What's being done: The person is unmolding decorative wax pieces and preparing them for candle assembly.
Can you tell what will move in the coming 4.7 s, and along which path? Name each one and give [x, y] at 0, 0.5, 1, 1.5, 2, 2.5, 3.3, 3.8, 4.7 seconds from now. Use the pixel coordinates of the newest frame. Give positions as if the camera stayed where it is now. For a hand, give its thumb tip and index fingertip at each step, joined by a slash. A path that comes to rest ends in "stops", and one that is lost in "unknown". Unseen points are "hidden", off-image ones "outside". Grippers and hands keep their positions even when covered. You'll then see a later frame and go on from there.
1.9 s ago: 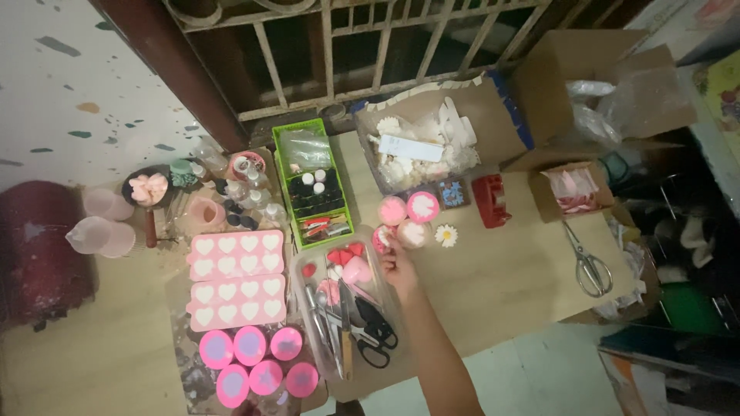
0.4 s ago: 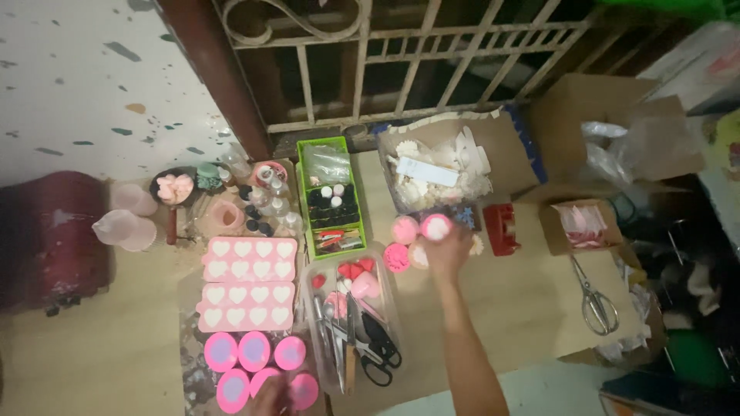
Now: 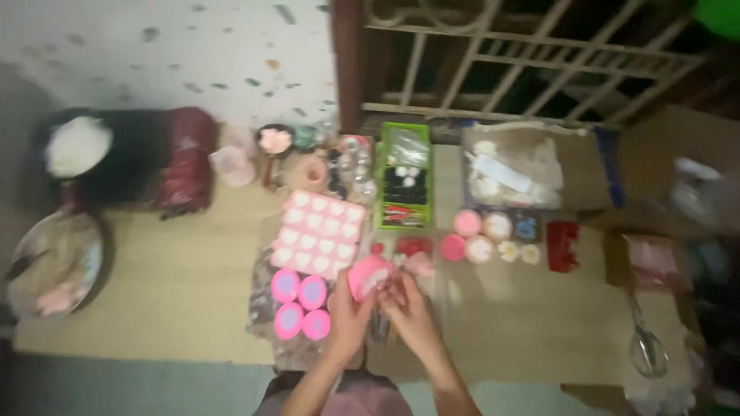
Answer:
round pink silicone flower mold: [369, 277] [328, 298] [239, 295] [184, 297] [159, 303] [187, 292] outside outside outside
white wax daisy: [373, 280] [328, 300] [239, 296] [184, 299] [159, 304] [187, 292] outside outside outside
left hand: [379, 289]/[363, 267] [316, 301]/[323, 294] [203, 295]/[228, 287] [132, 309]/[157, 290] [102, 321]/[132, 296] [121, 316]/[142, 293] outside outside outside
right hand: [384, 293]/[392, 273] [334, 299]/[341, 302] [234, 305]/[238, 313] [167, 297]/[182, 301] [125, 314]/[152, 312] [173, 279]/[196, 291] outside outside outside

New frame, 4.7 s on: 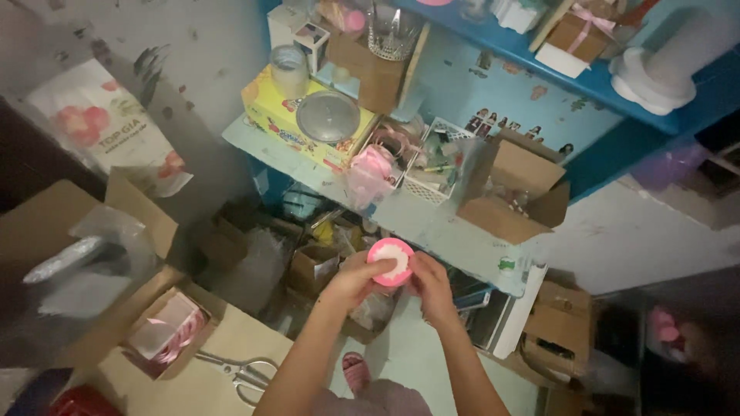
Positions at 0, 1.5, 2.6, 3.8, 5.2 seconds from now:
round pink silicone flower mold: [391, 262] [401, 237] [369, 273] outside hidden
white wax daisy: [391, 262] [401, 236] [369, 273] outside hidden
left hand: [391, 260]/[398, 257] [395, 227]/[405, 227] [363, 269]/[368, 261] outside unknown
right hand: [415, 258]/[408, 268] [423, 230]/[409, 236] [391, 274]/[387, 277] outside unknown

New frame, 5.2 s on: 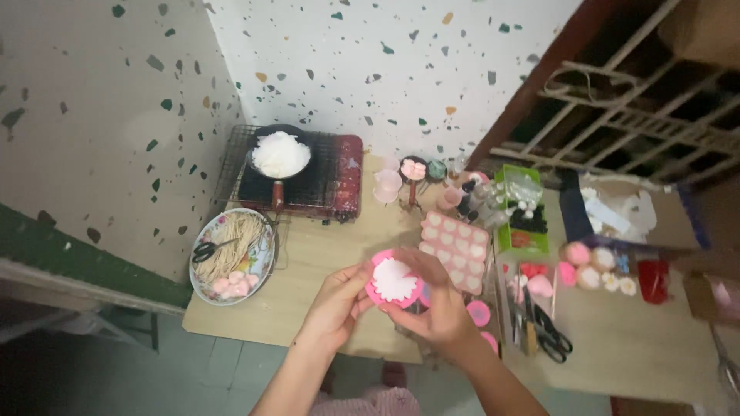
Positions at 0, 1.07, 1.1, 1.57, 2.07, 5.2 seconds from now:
round pink silicone flower mold: [394, 281] [367, 289] [368, 290] [373, 286] [378, 268] hidden
white wax daisy: [394, 280] [355, 286] [356, 287] [363, 283] [436, 236] [642, 286]
left hand: [367, 264]/[386, 266] [352, 258]/[368, 272] [353, 258]/[368, 273] [362, 255]/[373, 268] [364, 248]/[369, 251] unknown
right hand: [384, 308]/[409, 253] [349, 310]/[368, 267] [349, 310]/[368, 267] [353, 304]/[375, 265] [449, 253]/[436, 226] [632, 301]/[634, 301]

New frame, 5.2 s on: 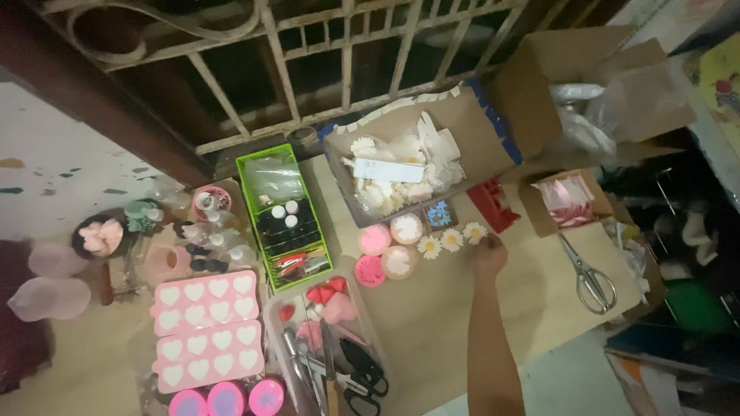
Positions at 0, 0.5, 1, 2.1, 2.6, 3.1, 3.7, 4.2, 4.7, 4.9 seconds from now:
round pink silicone flower mold: [370, 270] [370, 270] [380, 258] [111, 399] [127, 404] stops
right hand: [485, 239]/[489, 235] [389, 263]/[397, 251] [390, 268]/[385, 258] [110, 408]/[116, 395] outside outside outside/[80, 410] outside outside outside

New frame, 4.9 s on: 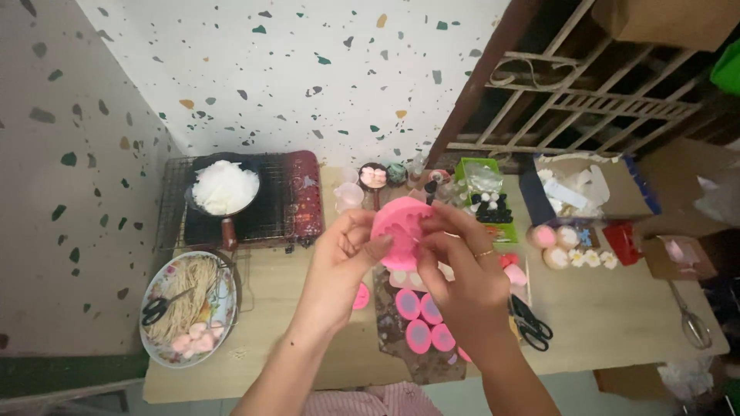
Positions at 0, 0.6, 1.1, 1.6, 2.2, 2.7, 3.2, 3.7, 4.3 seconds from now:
round pink silicone flower mold: [401, 233] [426, 229] [436, 228] [421, 235] [406, 237] [411, 243] stops
left hand: [389, 241]/[389, 221] [413, 244]/[407, 222] [416, 239]/[411, 221] [400, 241]/[401, 226] [385, 246]/[386, 231] [386, 251]/[387, 236] [390, 255]/[389, 238] [394, 259]/[388, 239] [396, 258]/[389, 239]
right hand: [421, 246]/[426, 244] [436, 249]/[443, 240] [447, 247]/[453, 241] [440, 244]/[434, 237] [425, 249]/[420, 239] [416, 256]/[428, 238] [414, 255]/[430, 238] [410, 251]/[420, 239] [406, 252]/[428, 233]

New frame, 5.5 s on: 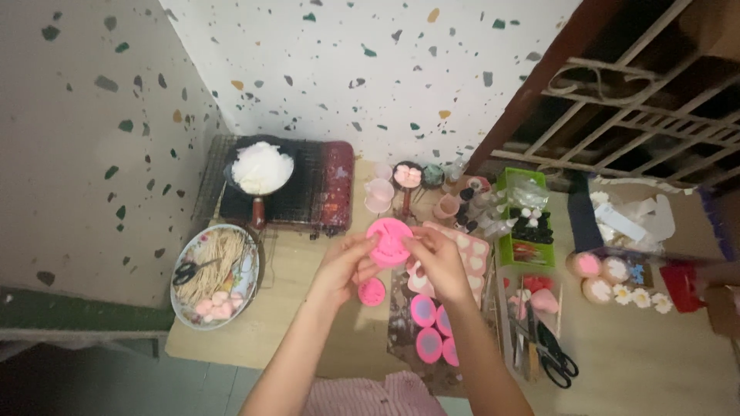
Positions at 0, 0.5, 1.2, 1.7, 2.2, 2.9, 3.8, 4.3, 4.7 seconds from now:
round pink silicone flower mold: [390, 242] [378, 255] [371, 247] stops
round pink silicone flower mold: [371, 291] [371, 291] [364, 289] [233, 381] [196, 302] [369, 214] [455, 242] [452, 244] [436, 250]
left hand: [370, 237]/[377, 235] [307, 315]/[315, 311] [321, 327]/[322, 323] [233, 381]/[238, 382] [202, 307]/[213, 295] [370, 212]/[392, 210] [443, 247]/[453, 252] [446, 258]/[449, 248] [441, 262]/[440, 252]
right hand: [410, 239]/[408, 231] [383, 263]/[386, 264] [374, 288]/[376, 284] [282, 324]/[282, 320] [272, 321]/[268, 306] [424, 249]/[425, 234] [459, 262]/[518, 267] [454, 263]/[502, 258] [444, 265]/[478, 259]

